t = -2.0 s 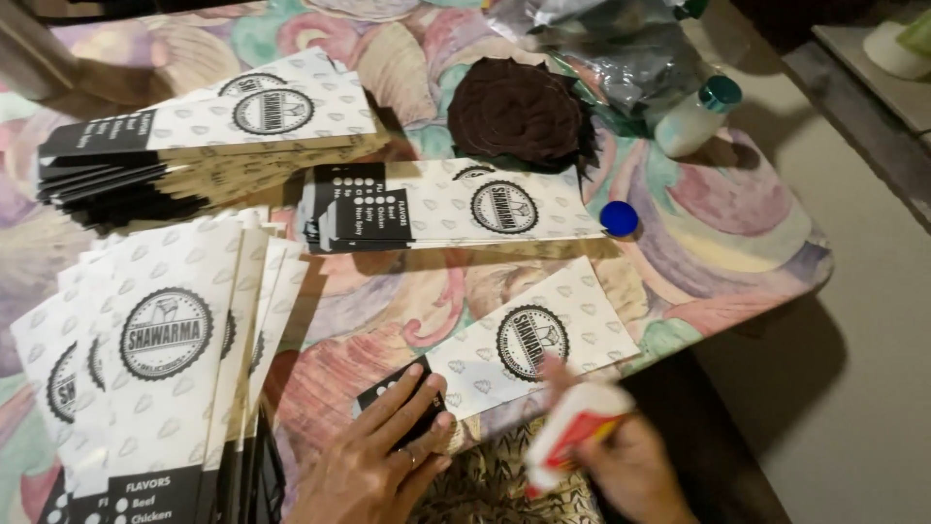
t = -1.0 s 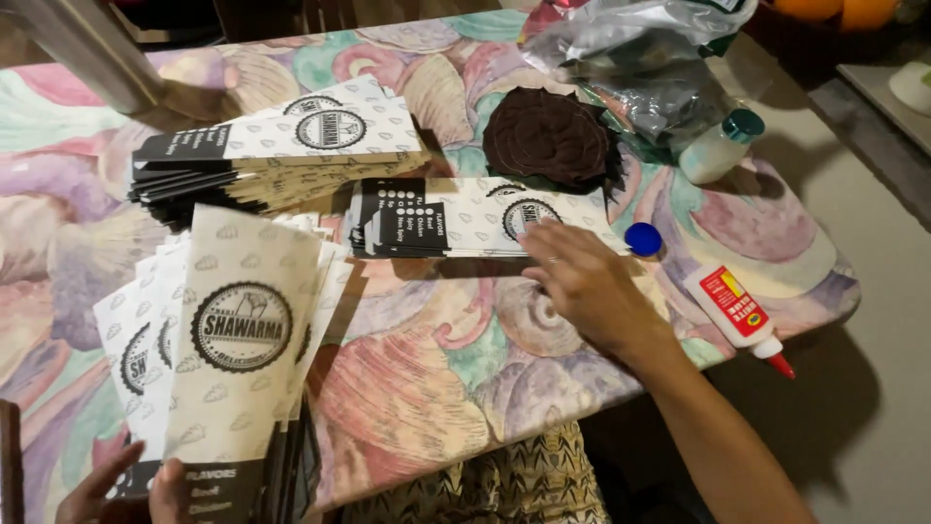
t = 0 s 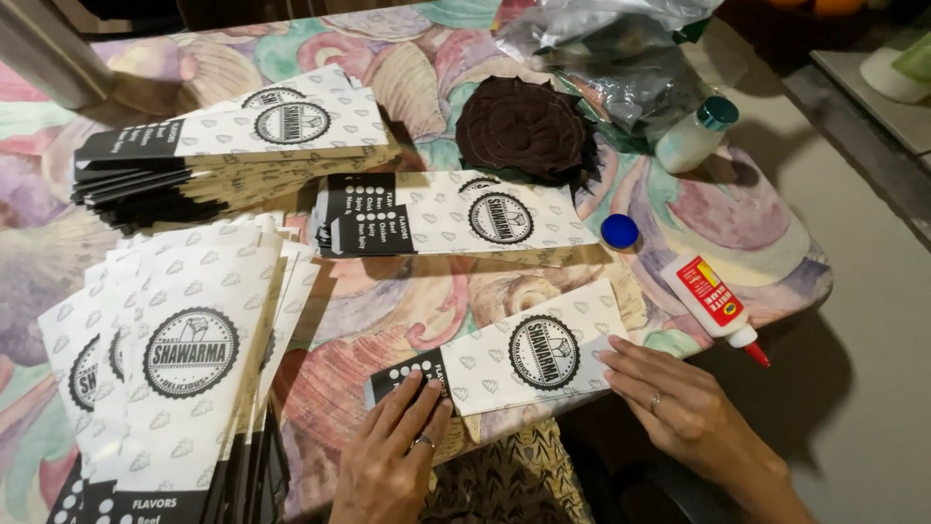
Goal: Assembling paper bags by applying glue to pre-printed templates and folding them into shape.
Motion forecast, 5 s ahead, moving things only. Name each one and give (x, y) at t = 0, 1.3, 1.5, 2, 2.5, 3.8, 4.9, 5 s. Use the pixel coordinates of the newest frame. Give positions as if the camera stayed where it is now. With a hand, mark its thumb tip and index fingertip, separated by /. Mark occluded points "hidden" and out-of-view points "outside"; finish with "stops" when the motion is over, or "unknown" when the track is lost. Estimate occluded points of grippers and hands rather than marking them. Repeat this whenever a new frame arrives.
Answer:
left hand: (443, 435)/(448, 406) (457, 429)/(458, 405) (465, 435)/(459, 426) (473, 443)/(467, 419) (512, 379)/(508, 359) (437, 424)/(442, 403) (432, 413)/(387, 367) (431, 414)/(386, 369)
right hand: (617, 396)/(606, 378) (653, 379)/(589, 374) (621, 382)/(586, 375) (545, 385)/(561, 353) (547, 382)/(542, 293) (546, 385)/(541, 290) (587, 366)/(606, 273) (560, 423)/(566, 320)

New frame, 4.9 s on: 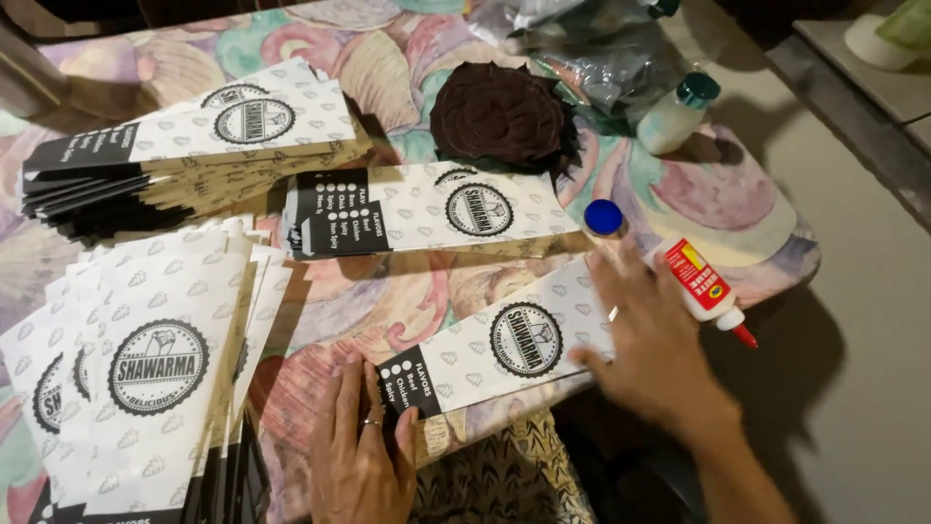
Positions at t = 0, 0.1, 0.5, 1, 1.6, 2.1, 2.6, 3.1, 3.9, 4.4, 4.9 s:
white glue bottle with red nozzle: (698, 281) (698, 281) (698, 281) (735, 270) (682, 347) (682, 345) (486, 411) (532, 426) (666, 387) (686, 260) (697, 265)
printed shawarma paper bag: (487, 354) (484, 350) (485, 354) (489, 347) (496, 347) (497, 345) (492, 334) (495, 349) (491, 346) (464, 394) (132, 388)
printed shawarma paper bag: (438, 214) (438, 214) (438, 214) (438, 214) (438, 214) (438, 214) (438, 214) (438, 214) (438, 214) (438, 214) (449, 267)
left hand: (415, 412)/(366, 367) (413, 413)/(365, 369) (410, 409)/(371, 366) (458, 414)/(461, 380) (431, 366)/(434, 370) (430, 360)/(433, 369) (422, 364)/(423, 364) (442, 411)/(461, 404) (441, 470)/(445, 409) (417, 467)/(407, 445) (105, 478)/(89, 489)
right hand: (568, 356)/(586, 260) (543, 417)/(547, 310) (644, 374)/(651, 336) (721, 291)/(749, 265) (676, 359)/(712, 337) (673, 354)/(707, 332) (478, 439)/(489, 393) (545, 441)/(512, 364) (670, 382)/(646, 332) (665, 245)/(674, 212) (537, 289)/(497, 269)

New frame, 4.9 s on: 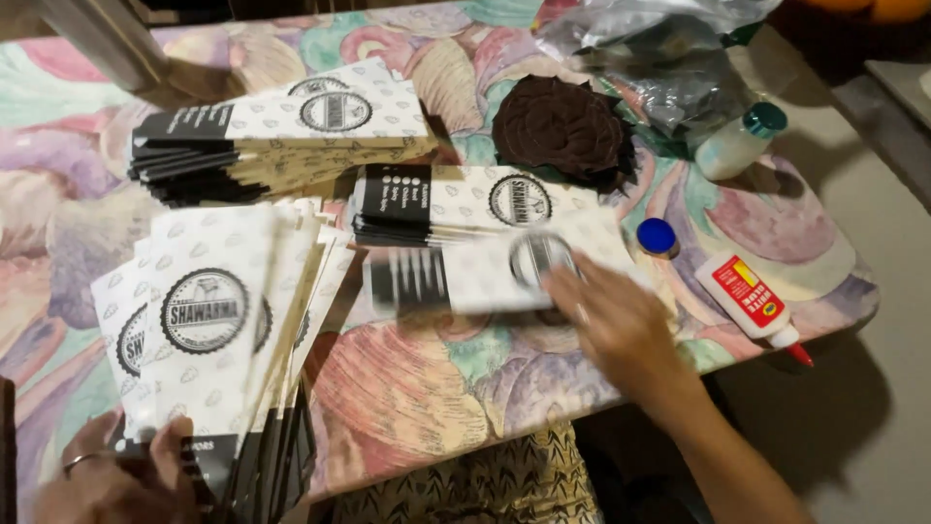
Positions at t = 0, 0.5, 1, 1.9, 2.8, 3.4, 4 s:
printed shawarma paper bag: (502, 271) (520, 346) (526, 348) (526, 344) (529, 346) (528, 349) (520, 343)
left hand: (168, 430)/(150, 438) (438, 423)/(462, 383) (448, 414)/(460, 387) (467, 415)/(463, 399) (430, 407)/(419, 384) (429, 396)/(401, 354) (421, 394)/(391, 349)
right hand: (585, 301)/(549, 277) (626, 392)/(616, 374) (631, 393)/(625, 375) (571, 377)/(580, 333) (575, 376)/(569, 288) (576, 382)/(589, 283) (680, 411)/(704, 345)

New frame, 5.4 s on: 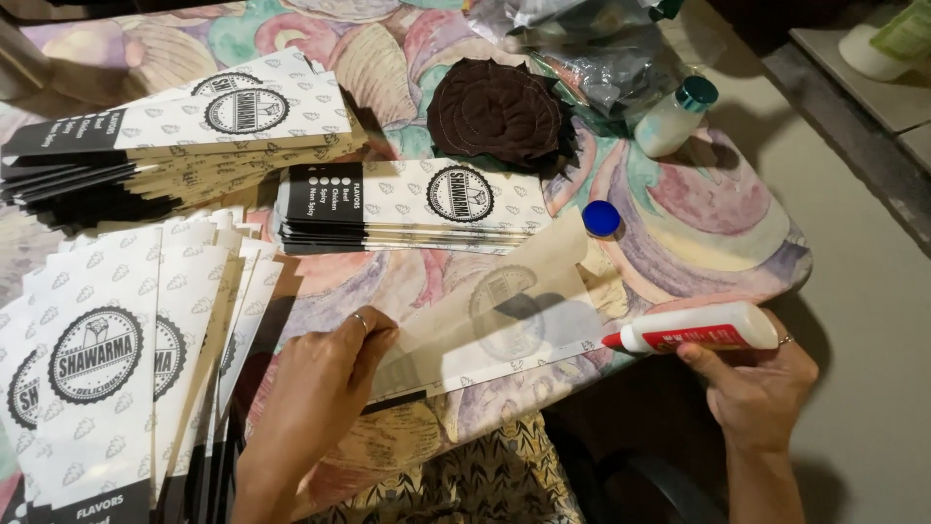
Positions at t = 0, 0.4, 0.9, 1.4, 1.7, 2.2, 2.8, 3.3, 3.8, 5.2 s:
white glue bottle with red nozzle: (694, 330) (556, 364) (424, 383) (602, 395) (723, 320) (693, 285) (693, 285) (695, 279) (709, 337) (420, 386)
printed shawarma paper bag: (465, 335) (466, 326) (463, 310) (468, 340) (469, 340) (316, 364) (154, 390) stops
printed shawarma paper bag: (419, 194) (419, 194) (419, 194) (419, 194) (419, 194) (419, 194) (456, 346) (466, 345) (473, 342) (470, 331)
left hand: (390, 336)/(387, 340) (392, 326)/(389, 338) (378, 348)/(392, 338) (420, 434)/(427, 391) (440, 455)/(435, 410) (245, 481)/(203, 452) (347, 429)/(351, 417) (392, 424)/(419, 380) (392, 361)/(393, 355) (360, 355)/(387, 332)
right hand: (681, 346)/(714, 325) (545, 386)/(568, 372) (424, 415)/(437, 363) (603, 409)/(592, 346) (727, 316)/(734, 302) (553, 244)/(531, 223) (580, 373)/(537, 359) (682, 295)/(710, 248) (707, 365)/(737, 327) (426, 410)/(433, 373)

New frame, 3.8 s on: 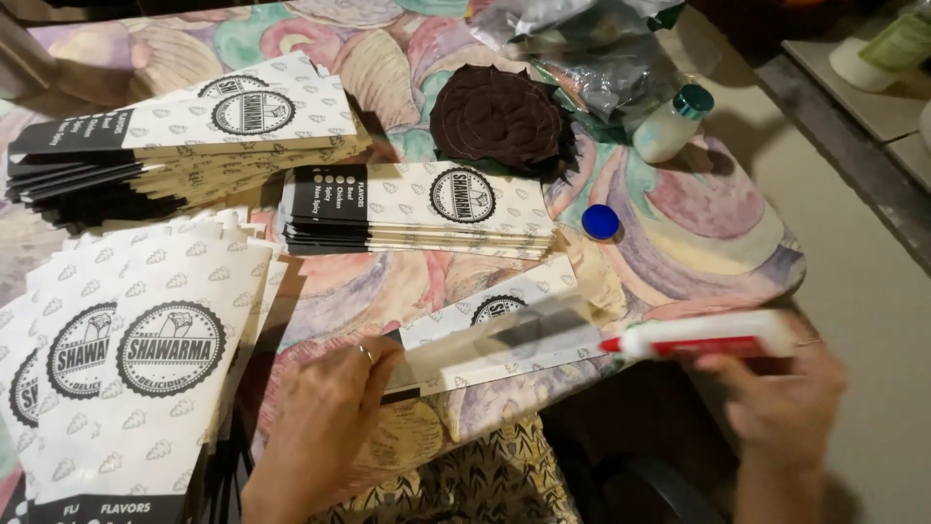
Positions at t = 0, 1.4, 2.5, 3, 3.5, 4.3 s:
white glue bottle with red nozzle: (704, 338) (421, 383) (687, 296) (681, 278) (681, 278) (746, 291)
printed shawarma paper bag: (473, 342) (469, 331) (458, 390) (157, 384) (78, 405) (78, 405)
printed shawarma paper bag: (422, 194) (422, 194) (422, 194) (422, 194) (462, 355) (470, 352)
left hand: (392, 360)/(393, 355) (360, 355)/(387, 332) (419, 484)/(420, 445) (82, 488)/(19, 475) (273, 420)/(241, 400) (420, 432)/(423, 389)
right hand: (702, 366)/(731, 328) (426, 408)/(433, 371) (682, 283)/(697, 265) (501, 250)/(486, 211) (582, 377)/(544, 364) (733, 304)/(757, 282)

